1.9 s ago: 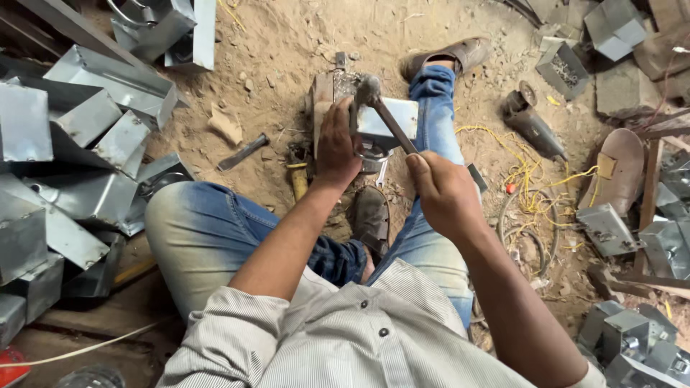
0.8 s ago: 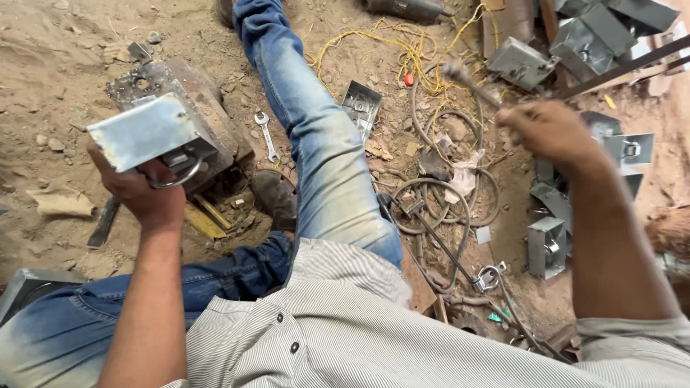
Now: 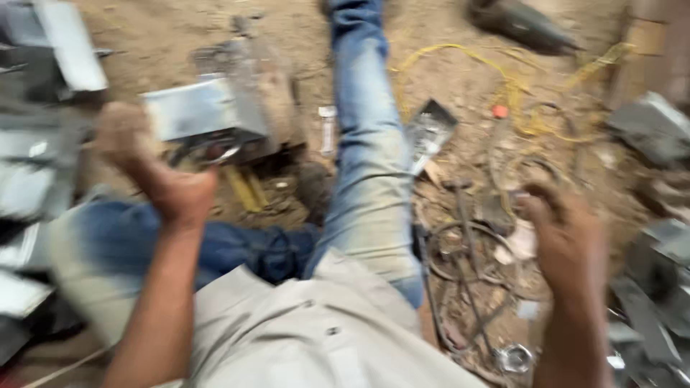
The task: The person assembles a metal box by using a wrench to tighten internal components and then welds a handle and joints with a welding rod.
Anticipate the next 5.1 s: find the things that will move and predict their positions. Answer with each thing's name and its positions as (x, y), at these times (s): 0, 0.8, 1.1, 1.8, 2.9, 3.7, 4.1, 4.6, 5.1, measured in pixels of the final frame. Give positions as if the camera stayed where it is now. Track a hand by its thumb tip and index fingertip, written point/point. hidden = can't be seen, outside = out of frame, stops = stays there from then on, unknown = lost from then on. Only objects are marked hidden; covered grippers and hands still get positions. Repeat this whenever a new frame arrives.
sheet metal box with ring handle: (205, 116) (189, 109) (186, 101) (176, 99) (222, 230) (228, 226) stops
silver wrench: (327, 129) (314, 120) (311, 119) (313, 123) (219, 207) (221, 237) (225, 229) stops
left hand: (224, 140)/(130, 117) (207, 173)/(166, 64) (195, 156)/(175, 56) (147, 102)/(133, 37) (180, 211)/(186, 196) (183, 209)/(189, 198) (184, 208)/(189, 194) stops
right hand: (520, 205)/(523, 190) (311, 126)/(317, 117) (305, 129)/(317, 130) (314, 136)/(322, 135) (228, 196)/(235, 191) (230, 245)/(225, 234) (239, 242)/(232, 229) (237, 243)/(233, 232) (243, 245)/(234, 231)

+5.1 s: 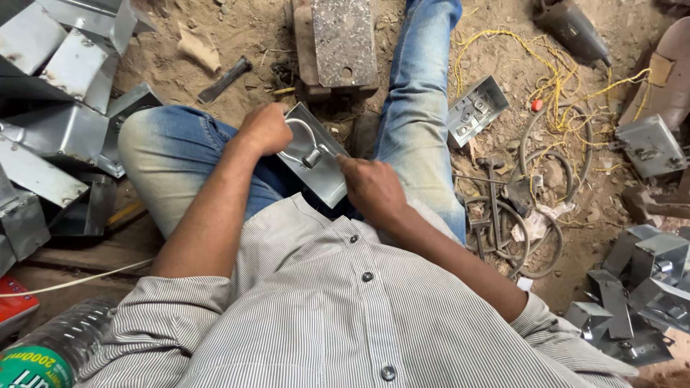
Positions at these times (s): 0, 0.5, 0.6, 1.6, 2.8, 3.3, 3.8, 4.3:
silver wrench: (333, 155) (329, 155) (329, 155) (326, 152) (341, 153) (334, 145) (324, 139) (325, 148)
left hand: (282, 129)/(287, 119) (281, 126)/(284, 120) (279, 126)/(284, 118) (273, 123)/(276, 119) (275, 119)/(275, 108) (274, 120)/(275, 108) (277, 121)/(278, 112) (278, 126)/(280, 117)
right hand: (347, 173)/(338, 159) (343, 174)/(335, 158) (343, 173)/(335, 158) (333, 175)/(332, 139) (358, 169)/(356, 155) (348, 152)/(349, 150) (328, 146)/(340, 150) (328, 157)/(336, 157)

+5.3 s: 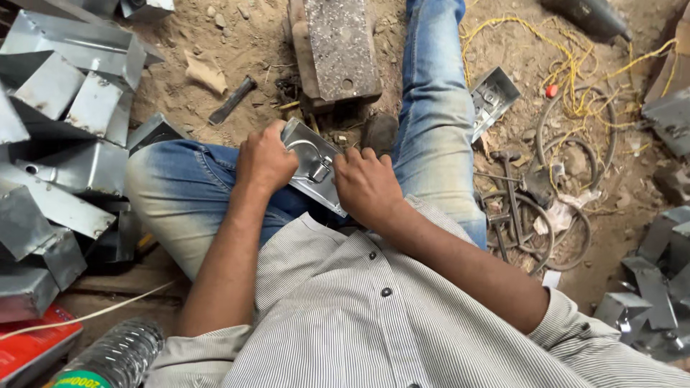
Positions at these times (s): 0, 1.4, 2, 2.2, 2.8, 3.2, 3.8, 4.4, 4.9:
silver wrench: (331, 164) (343, 173) (339, 165) (336, 162) (329, 160) hidden hidden (329, 161) (330, 165)
right hand: (338, 177)/(344, 172) (349, 183)/(349, 140) (345, 173)/(355, 169) (343, 174)/(351, 167) (355, 171)/(348, 170) (347, 160)/(345, 161) (335, 175)/(336, 176) (346, 167)/(352, 168) (350, 183)/(351, 184)

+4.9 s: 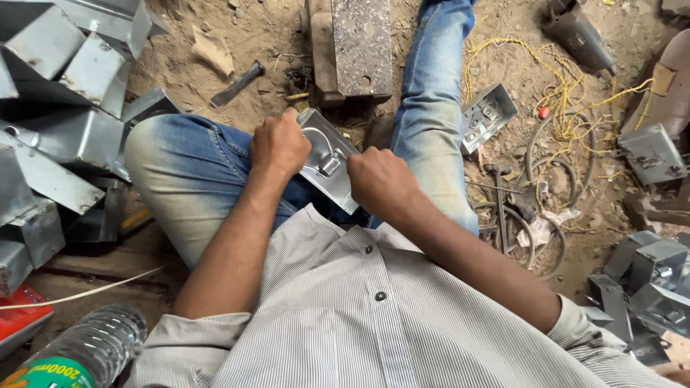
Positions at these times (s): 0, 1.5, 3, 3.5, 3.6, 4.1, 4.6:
sheet metal box with ring handle: (329, 161) (326, 156) (306, 137) (304, 137) (303, 136) (305, 141) (296, 147)
silver wrench: (343, 157) (345, 153) (316, 145) (319, 143) (318, 145) (313, 146) (320, 155)
left hand: (296, 131)/(295, 123) (295, 132)/(289, 120) (264, 122)/(250, 94) (266, 129)/(254, 98) (266, 122)/(253, 94) (268, 115)/(252, 100) (247, 127)/(237, 104)
right hand: (362, 176)/(363, 178) (360, 165)/(361, 167) (321, 165)/(324, 161) (339, 169)/(331, 143) (334, 166)/(332, 141) (325, 168)/(320, 143) (338, 180)/(325, 151)

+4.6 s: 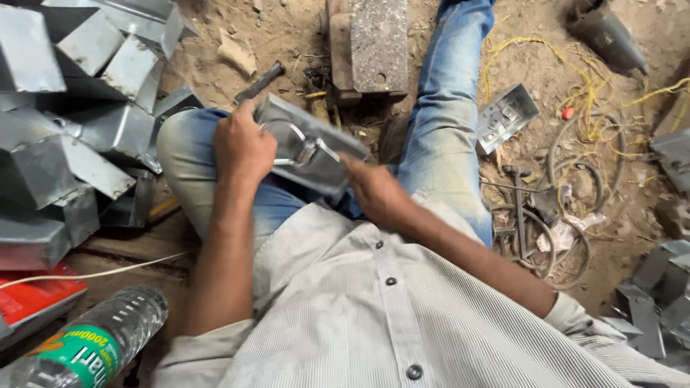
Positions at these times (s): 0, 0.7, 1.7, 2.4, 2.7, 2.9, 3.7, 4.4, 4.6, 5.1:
silver wrench: (333, 154) (337, 162) (343, 160) (328, 160) (334, 160) (335, 160) (332, 159) (316, 157) (318, 156) (321, 159)
left hand: (265, 126)/(257, 104) (271, 140)/(265, 118) (274, 138)/(266, 116) (270, 139)/(263, 114) (270, 140)/(264, 114) (271, 140)/(265, 115) (269, 142)/(264, 113) (269, 142)/(264, 113) (271, 144)/(263, 118) (272, 144)/(265, 120)
right hand: (349, 179)/(338, 151) (353, 182)/(344, 159) (360, 174)/(349, 163) (333, 185)/(334, 158) (348, 183)/(341, 160) (354, 183)/(345, 161) (344, 179)/(340, 159) (309, 185)/(320, 164) (314, 181)/(324, 165) (329, 183)/(329, 167)

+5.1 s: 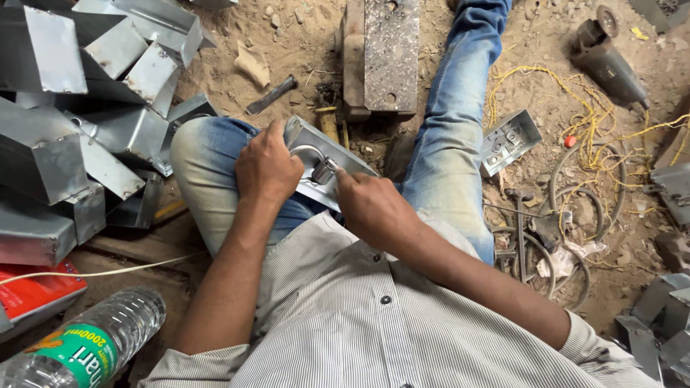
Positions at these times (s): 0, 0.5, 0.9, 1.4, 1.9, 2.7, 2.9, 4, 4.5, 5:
silver wrench: (334, 168) (344, 167) (333, 170) (335, 174) (333, 174) (334, 167) (333, 168) (353, 174) (346, 177) (354, 169)
left hand: (287, 150)/(280, 127) (299, 156)/(286, 123) (290, 154)/(282, 125) (295, 159)/(283, 133) (297, 162)/(280, 134) (287, 155)/(274, 127) (288, 152)/(277, 126) (280, 149)/(274, 135) stops
right hand: (341, 192)/(342, 176) (368, 186)/(361, 173) (342, 196)/(347, 195) (347, 199)/(349, 194) (347, 203)/(350, 193) (347, 199)/(341, 164) (342, 206)/(340, 163) (371, 191)/(367, 177) (360, 205)/(358, 190) (371, 185)/(372, 179)

